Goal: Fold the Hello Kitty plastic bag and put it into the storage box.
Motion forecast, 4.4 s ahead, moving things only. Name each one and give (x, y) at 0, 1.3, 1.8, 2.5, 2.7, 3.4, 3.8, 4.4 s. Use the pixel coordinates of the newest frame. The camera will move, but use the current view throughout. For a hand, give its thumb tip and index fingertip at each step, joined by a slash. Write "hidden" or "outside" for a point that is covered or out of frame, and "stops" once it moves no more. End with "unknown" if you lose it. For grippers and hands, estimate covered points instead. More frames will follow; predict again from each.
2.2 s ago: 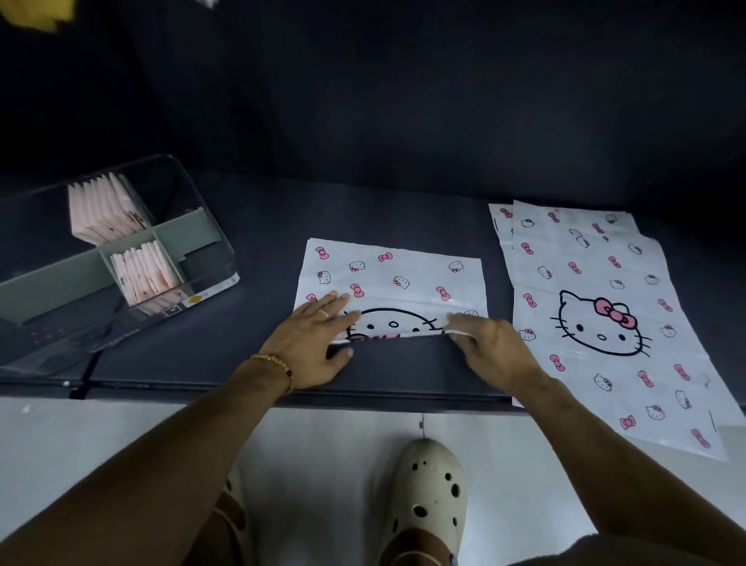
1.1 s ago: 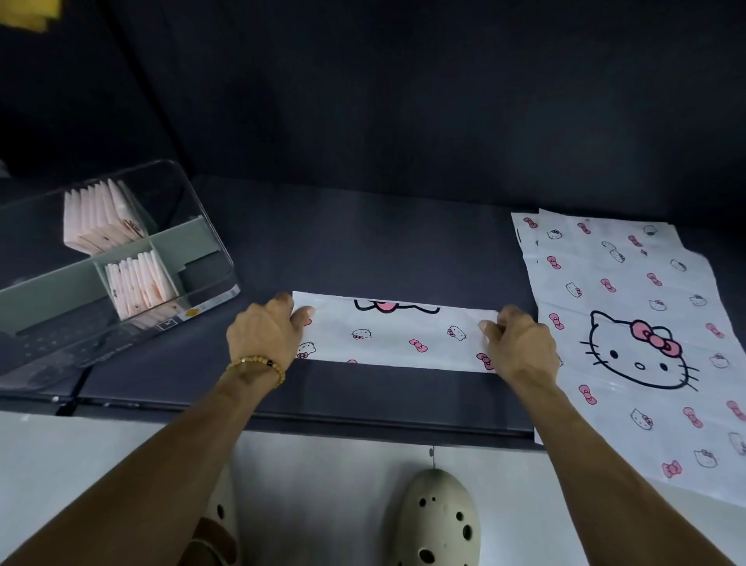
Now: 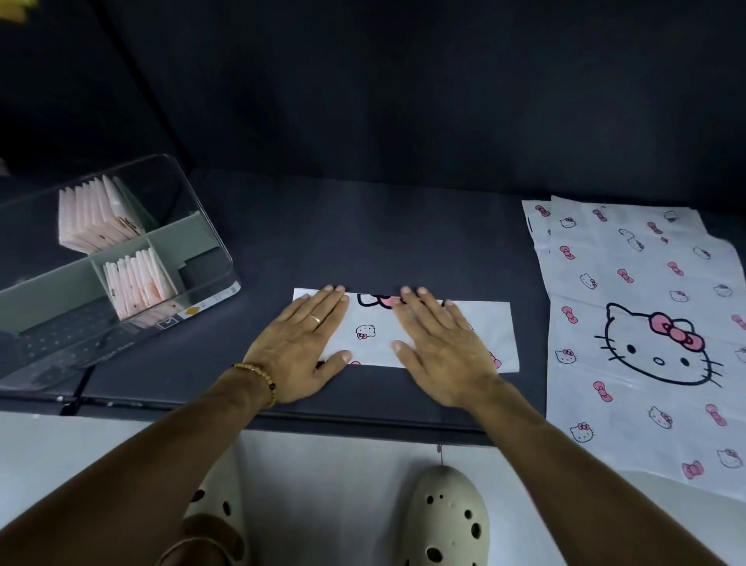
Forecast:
white Hello Kitty plastic bag: (399, 330) (372, 327) (362, 328) (377, 341) (381, 341) (381, 342) (363, 370) (351, 386)
left hand: (349, 349)/(343, 291) (336, 388)/(332, 366) (337, 340)/(322, 361) (350, 349)/(352, 322) (347, 350)/(349, 324) (347, 327)/(354, 287) (357, 369)/(353, 329) (330, 438)/(336, 398)
right hand: (400, 341)/(401, 300) (394, 354)/(398, 377) (398, 322)/(402, 339) (421, 329)/(431, 312) (413, 375)/(432, 333) (404, 375)/(430, 326) (398, 417)/(418, 398) (393, 436)/(387, 401)

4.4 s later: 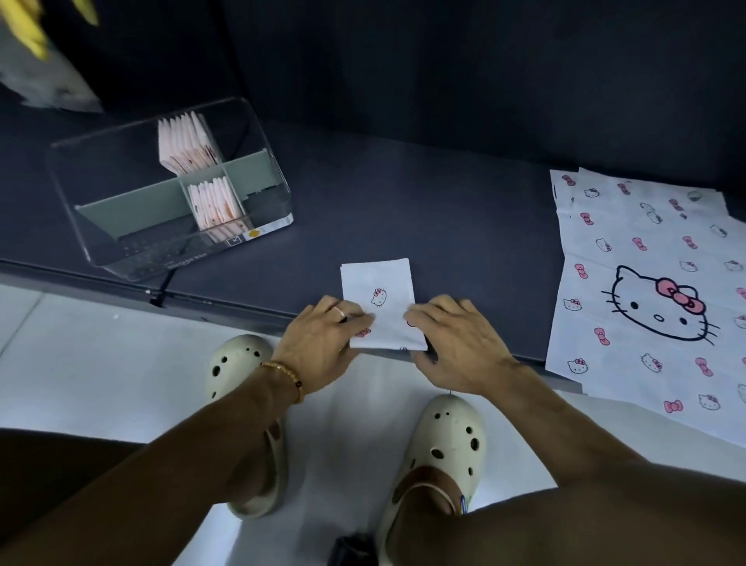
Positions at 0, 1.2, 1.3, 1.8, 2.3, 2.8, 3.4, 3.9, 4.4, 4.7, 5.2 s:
white Hello Kitty plastic bag: (382, 306) (397, 293) (399, 295) (379, 291) (383, 297) (244, 216) (149, 138) (154, 169) (164, 159) stops
white Hello Kitty plastic bag: (659, 301) (659, 301) (659, 301) (659, 301) (659, 301) (659, 301) (659, 301) (659, 301) (659, 301) (659, 301) (684, 304)
clear storage box with green dividers: (173, 189) (173, 189) (173, 189) (173, 189) (173, 189) (173, 189) (220, 177) (252, 164) (241, 172) (225, 168) (225, 168)
left hand: (361, 345)/(369, 316) (395, 290)/(403, 267) (390, 289)/(400, 266) (360, 269)/(359, 247) (381, 276)/(374, 270) (186, 214)/(188, 217) (120, 228)/(126, 216) (161, 216)/(159, 202) (206, 248)/(212, 241) (401, 268)/(410, 263) (584, 357)/(596, 327)
right hand: (414, 348)/(411, 322) (413, 291)/(415, 262) (414, 291)/(416, 263) (414, 290)/(415, 262) (414, 283)/(415, 267) (255, 194)/(243, 199) (148, 122)/(149, 148) (127, 170)/(145, 188) (280, 154)/(274, 152) (573, 277)/(561, 276) (655, 382)/(658, 381)

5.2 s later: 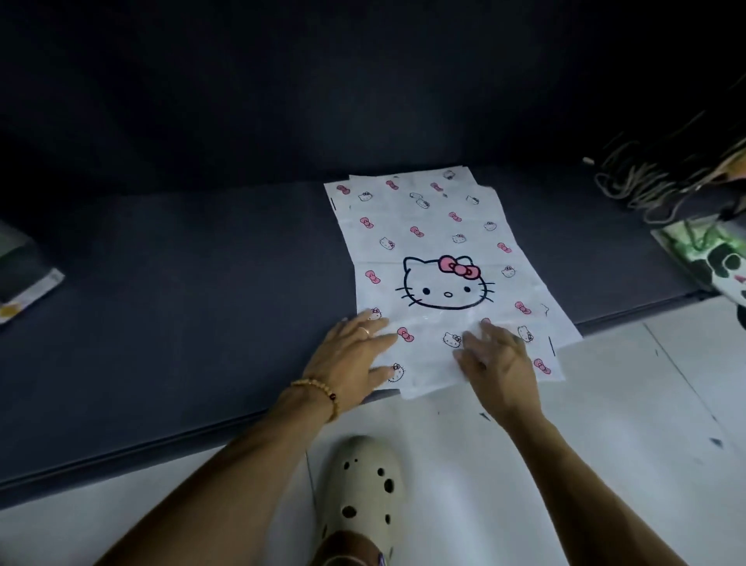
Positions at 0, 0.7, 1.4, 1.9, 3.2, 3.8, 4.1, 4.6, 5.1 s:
white Hello Kitty plastic bag: (445, 282) (277, 308) (179, 322) (193, 325) (183, 327) (178, 318) (162, 339) (185, 348) (183, 342)
left hand: (393, 361)/(397, 326) (214, 321)/(217, 330) (90, 330)/(105, 344) (116, 343)/(90, 372) (175, 379)/(181, 340) (169, 371)/(181, 336) (106, 376)/(86, 399) (108, 353)/(86, 348) (106, 346)/(80, 324)
right hand: (460, 355)/(464, 352) (387, 334)/(404, 349) (314, 262)/(317, 280) (326, 305)/(336, 320) (313, 359)/(303, 328) (274, 352)/(284, 341) (317, 336)/(303, 339) (320, 311)/(332, 329) (318, 304)/(329, 313)

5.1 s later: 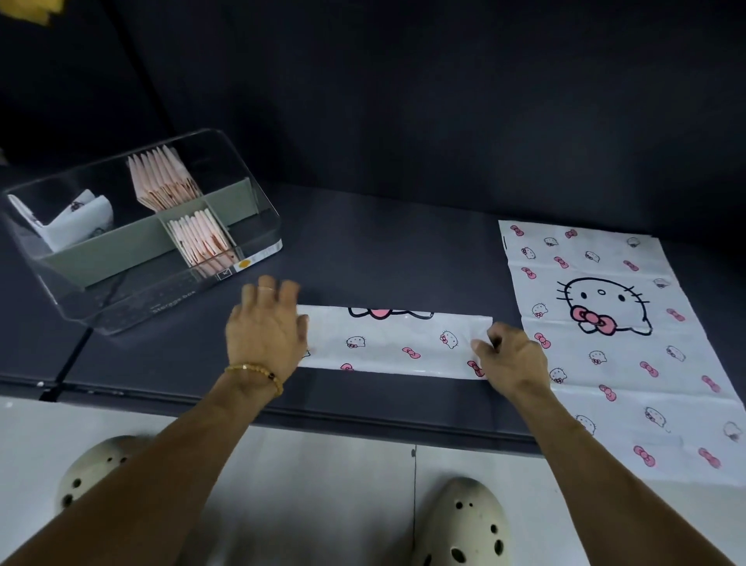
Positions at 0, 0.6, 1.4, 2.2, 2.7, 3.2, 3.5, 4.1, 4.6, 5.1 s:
white Hello Kitty plastic bag: (390, 342) (390, 343) (381, 337) (369, 333) (367, 337) (372, 346) (376, 352) (383, 354) (350, 374) (348, 366)
left hand: (305, 316)/(292, 292) (347, 362)/(337, 311) (353, 365)/(329, 314) (352, 370)/(353, 365) (347, 341)/(329, 357) (362, 364)/(360, 327) (357, 371)/(339, 334) (372, 358)/(376, 313) (363, 409)/(350, 376) (325, 379)/(323, 382)
right hand: (479, 338)/(491, 352) (362, 351)/(361, 313) (413, 374)/(417, 348) (393, 358)/(398, 377) (401, 339)/(404, 357) (410, 328)/(418, 315) (395, 384)/(419, 346) (394, 382)/(414, 342) (392, 428)/(406, 407) (375, 395)/(378, 390)

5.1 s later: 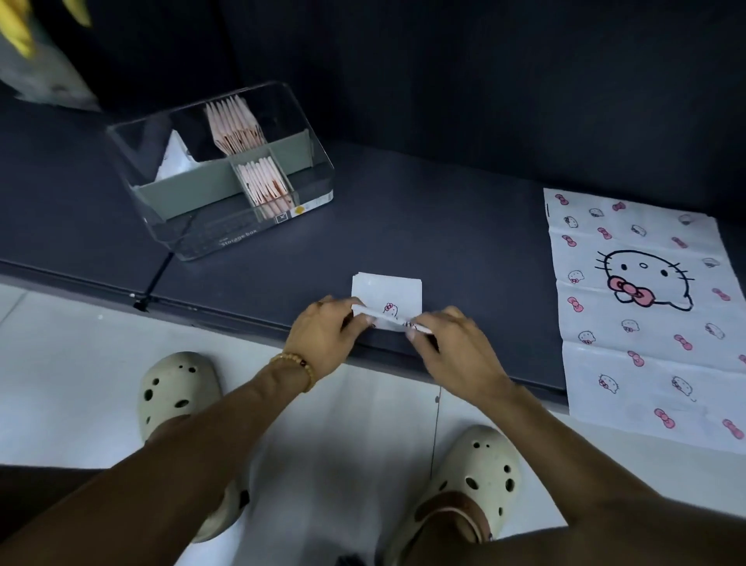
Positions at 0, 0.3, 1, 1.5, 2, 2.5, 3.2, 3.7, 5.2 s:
white Hello Kitty plastic bag: (175, 159) (175, 159) (175, 159) (175, 159) (175, 159) (175, 159) (171, 148) (133, 152) (153, 147)
white Hello Kitty plastic bag: (387, 305) (387, 305) (405, 310) (396, 310) (384, 310) (380, 298) (254, 162) (193, 127) (203, 147)
left hand: (366, 313)/(364, 318) (359, 295)/(345, 290) (394, 310)/(397, 283) (379, 310)/(388, 276) (374, 289)/(364, 268) (376, 288)/(367, 282) (198, 156)/(189, 135) (120, 158)/(110, 157) (298, 222)/(304, 217)
right hand: (410, 332)/(412, 330) (405, 297)/(419, 313) (419, 305)/(418, 281) (420, 305)/(419, 282) (421, 306)/(420, 284) (407, 282)/(402, 264) (280, 144)/(265, 156) (217, 117)/(207, 133) (430, 168)/(417, 165)

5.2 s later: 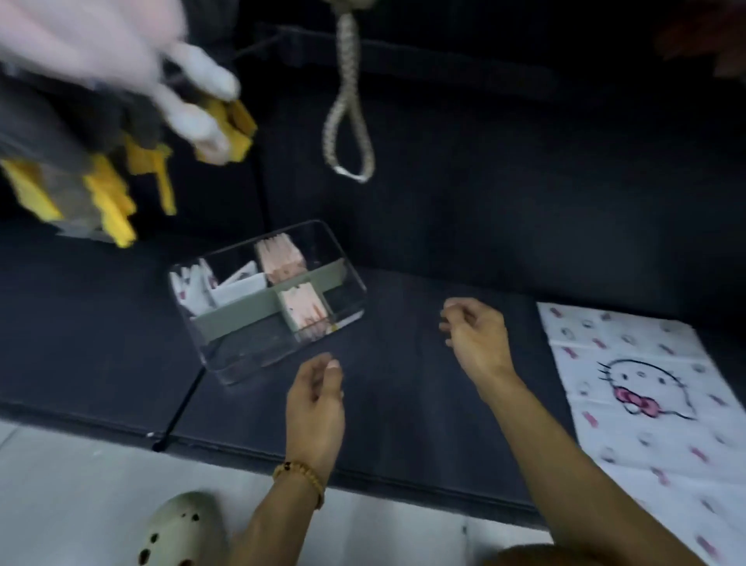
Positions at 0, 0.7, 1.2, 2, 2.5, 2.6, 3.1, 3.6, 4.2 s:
white Hello Kitty plastic bag: (653, 420) (690, 432) (659, 438) (486, 403) (459, 404) stops
left hand: (333, 362)/(337, 355) (575, 463)/(568, 444) (601, 481)/(591, 472) (395, 395)/(396, 405) (366, 389)/(362, 391) (372, 385)/(365, 397) (368, 393)/(351, 378) (430, 445)/(416, 389) (430, 451)/(415, 387)
right hand: (449, 306)/(438, 305) (657, 496)/(650, 481) (646, 493)/(640, 484) (535, 404)/(536, 405) (521, 410)/(529, 432) (533, 426)/(537, 441) (537, 431)/(537, 442) (482, 422)/(493, 396) (512, 467)/(507, 419)

